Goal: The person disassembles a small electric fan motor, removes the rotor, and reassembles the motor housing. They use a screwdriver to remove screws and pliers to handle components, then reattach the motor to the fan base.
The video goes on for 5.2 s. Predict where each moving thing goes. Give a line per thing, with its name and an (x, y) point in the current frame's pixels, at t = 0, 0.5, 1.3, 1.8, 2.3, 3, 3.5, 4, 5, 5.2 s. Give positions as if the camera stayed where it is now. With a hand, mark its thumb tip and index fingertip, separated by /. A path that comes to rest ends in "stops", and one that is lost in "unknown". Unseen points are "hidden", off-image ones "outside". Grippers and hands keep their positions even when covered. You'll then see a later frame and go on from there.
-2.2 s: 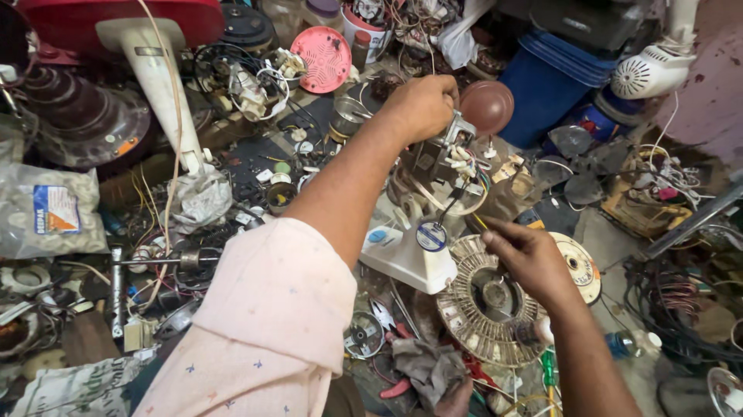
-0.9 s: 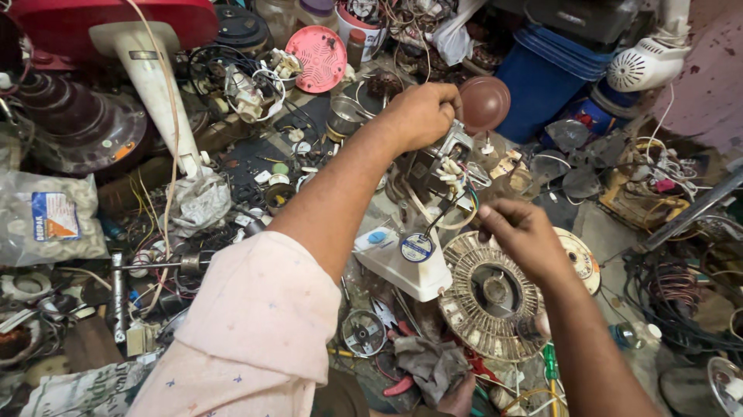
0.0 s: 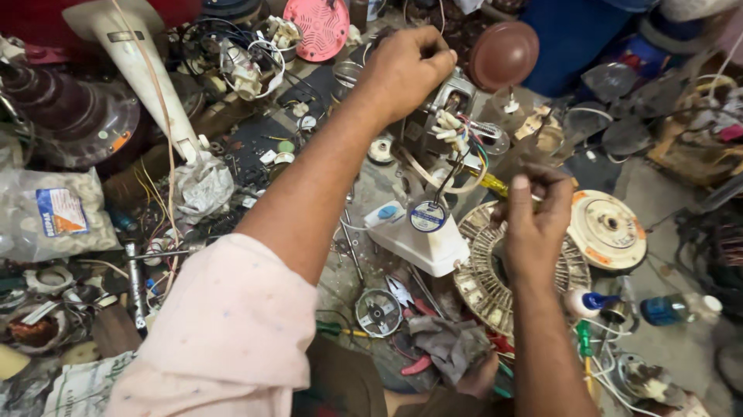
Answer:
fan motor on white base: (439, 156) (437, 158) (439, 159) (441, 159) (442, 157) (434, 171) (437, 166) stops
yellow-handled screwdriver: (492, 183) (492, 195) (492, 192) (491, 192) (489, 195) (485, 206) (480, 206) (482, 200) (488, 197) (482, 194)
left hand: (449, 56)/(442, 57) (448, 60)/(440, 66) (450, 61)/(442, 69) (452, 60)/(442, 69) (445, 61)/(444, 67) (448, 88)/(446, 73) (451, 83)/(451, 71) stops
right hand: (517, 183)/(528, 173) (517, 195)/(510, 185) (514, 195)/(512, 182) (515, 194)/(509, 188) (512, 196)/(508, 188) (502, 207)/(502, 196) (492, 202)/(490, 209) (474, 205)/(481, 197) (479, 206)/(492, 191) (478, 204)/(489, 188)

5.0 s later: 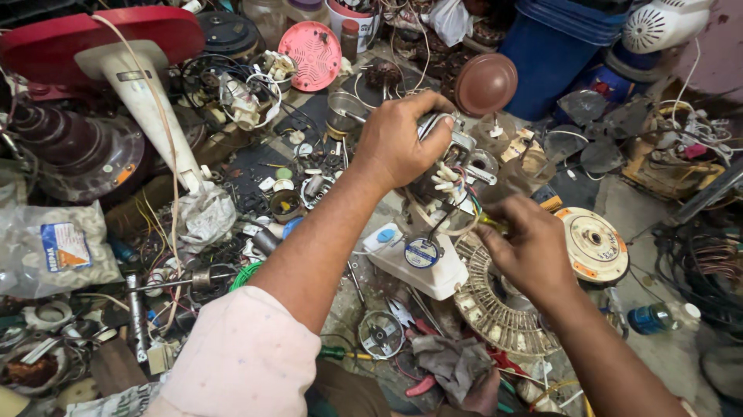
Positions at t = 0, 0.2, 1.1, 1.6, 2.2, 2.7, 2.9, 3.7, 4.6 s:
yellow-handled screwdriver: (485, 220) (480, 217) (480, 226) (477, 235) (469, 231) stops
left hand: (449, 120)/(448, 109) (449, 119)/(449, 107) (451, 118)/(451, 107) (444, 123)/(451, 109) (435, 122)/(451, 109) stops
right hand: (478, 228)/(488, 215) (477, 226)/(486, 211) (487, 230)/(480, 223) (479, 241)/(482, 237) (479, 237)/(479, 228) (472, 244)/(473, 237) (476, 253)/(481, 233) (476, 252)/(483, 235) (483, 246)/(490, 244)

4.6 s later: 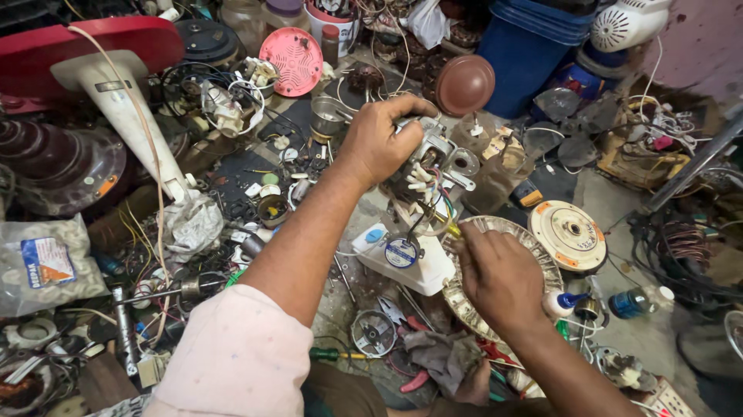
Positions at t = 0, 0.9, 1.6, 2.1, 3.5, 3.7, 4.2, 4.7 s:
right hand: (467, 240)/(474, 238) (465, 232)/(463, 242) (465, 243)/(469, 231) (465, 235)/(467, 224) (475, 229)/(481, 215) (471, 228)/(478, 213) (460, 231)/(460, 240) (443, 240)/(445, 239)

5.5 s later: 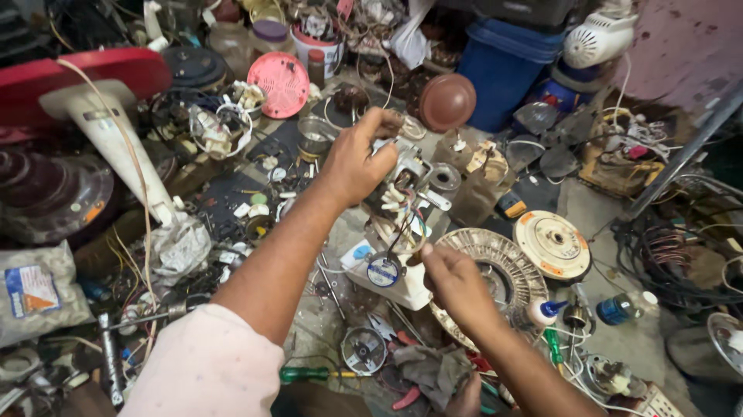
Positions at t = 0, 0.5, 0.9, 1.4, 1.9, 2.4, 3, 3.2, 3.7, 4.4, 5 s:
fan motor on white base: (397, 212) (394, 222) (391, 222) (389, 222) (393, 215) (388, 205) (385, 203) stops
yellow-handled screwdriver: (419, 247) (452, 197) (442, 190) (439, 191) (458, 179) (432, 182) (420, 189) stops
left hand: (392, 145)/(397, 126) (387, 157)/(388, 142) (386, 159)/(387, 144) (385, 170)/(390, 150) (379, 153)/(378, 135) (318, 147)/(327, 149) (306, 155)/(322, 154) (305, 156)/(317, 160) (303, 157)/(318, 154) (303, 158)/(312, 149) (308, 162)/(316, 153)
right hand: (429, 253)/(421, 274) (460, 218)/(464, 197) (450, 208)/(451, 188) (453, 195)/(446, 187) (447, 190)/(453, 167) (390, 207)/(428, 163) (393, 206)/(415, 155) stops

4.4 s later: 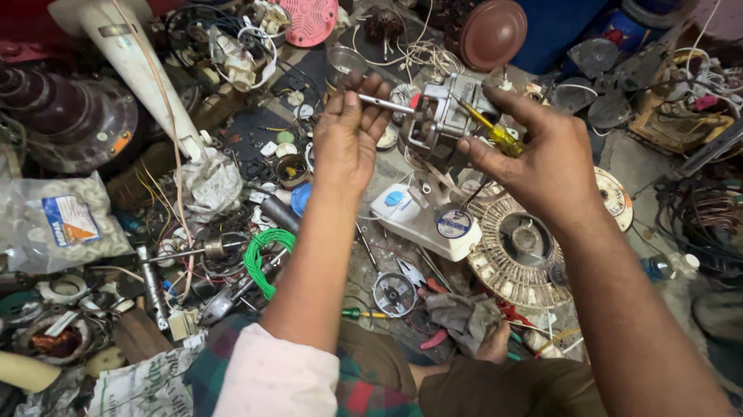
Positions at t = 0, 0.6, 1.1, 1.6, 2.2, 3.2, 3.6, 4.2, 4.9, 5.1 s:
fan motor on white base: (441, 141) (440, 143) (441, 142) (440, 136) (436, 150) (389, 133) (396, 139) (406, 150) (425, 152) (429, 149)
yellow-handled screwdriver: (495, 132) (494, 133) (496, 129) (496, 126) (528, 201) hidden hidden hidden hidden hidden
red-handled pliers: (425, 290) (425, 290) (425, 290) (425, 290) (425, 290) (425, 290) (427, 293) (422, 295) (522, 167) (524, 171)
grey cloth rag: (462, 317) (462, 317) (462, 317) (462, 317) (462, 317) (424, 340) stops
left hand: (349, 90)/(357, 81) (353, 96)/(361, 86) (355, 87)/(359, 87) (364, 81)/(375, 82) (367, 72)/(367, 80) (316, 64)/(338, 60) unknown
right hand: (463, 151)/(491, 88) (463, 152)/(491, 89) (464, 149)/(491, 86) (466, 148)/(496, 88) (489, 197)/(504, 185) (403, 386)/(405, 357) (437, 320)/(435, 302) (430, 316)/(439, 296) (534, 158)/(589, 103) (532, 165)/(572, 102)

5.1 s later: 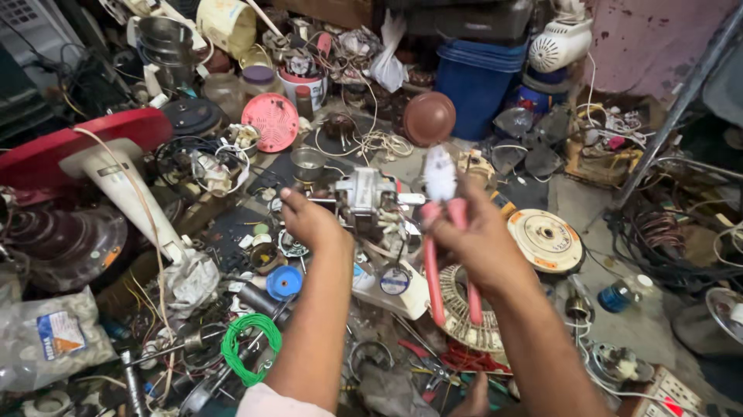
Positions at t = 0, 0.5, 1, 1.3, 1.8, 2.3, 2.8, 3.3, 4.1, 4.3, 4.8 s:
fan motor on white base: (369, 220) (406, 259) (404, 240) (400, 233) (406, 233) (400, 234) (390, 225) (384, 223) (383, 216) stops
red-handled pliers: (446, 226) (468, 236) (542, 258) (490, 255) (476, 241) (459, 224) (482, 312) (480, 315) (475, 320) stops
left hand: (283, 190)/(299, 183) (353, 198)/(360, 201) (318, 196)/(336, 197) (317, 191)/(333, 191) (317, 194)/(337, 190) (326, 174)/(331, 182) (308, 182)/(321, 177) (304, 179)/(315, 183) (309, 182)/(312, 176) (309, 179)/(314, 181) (301, 189)/(317, 183)
right hand: (427, 221)/(453, 170) (461, 221)/(468, 198) (541, 243)/(564, 218) (486, 234)/(494, 203) (462, 220)/(467, 189) (437, 216)/(461, 173) (469, 300)/(493, 271) (394, 230)/(407, 209) (414, 200)/(422, 196) (414, 196)/(422, 193) (387, 219)/(405, 164)

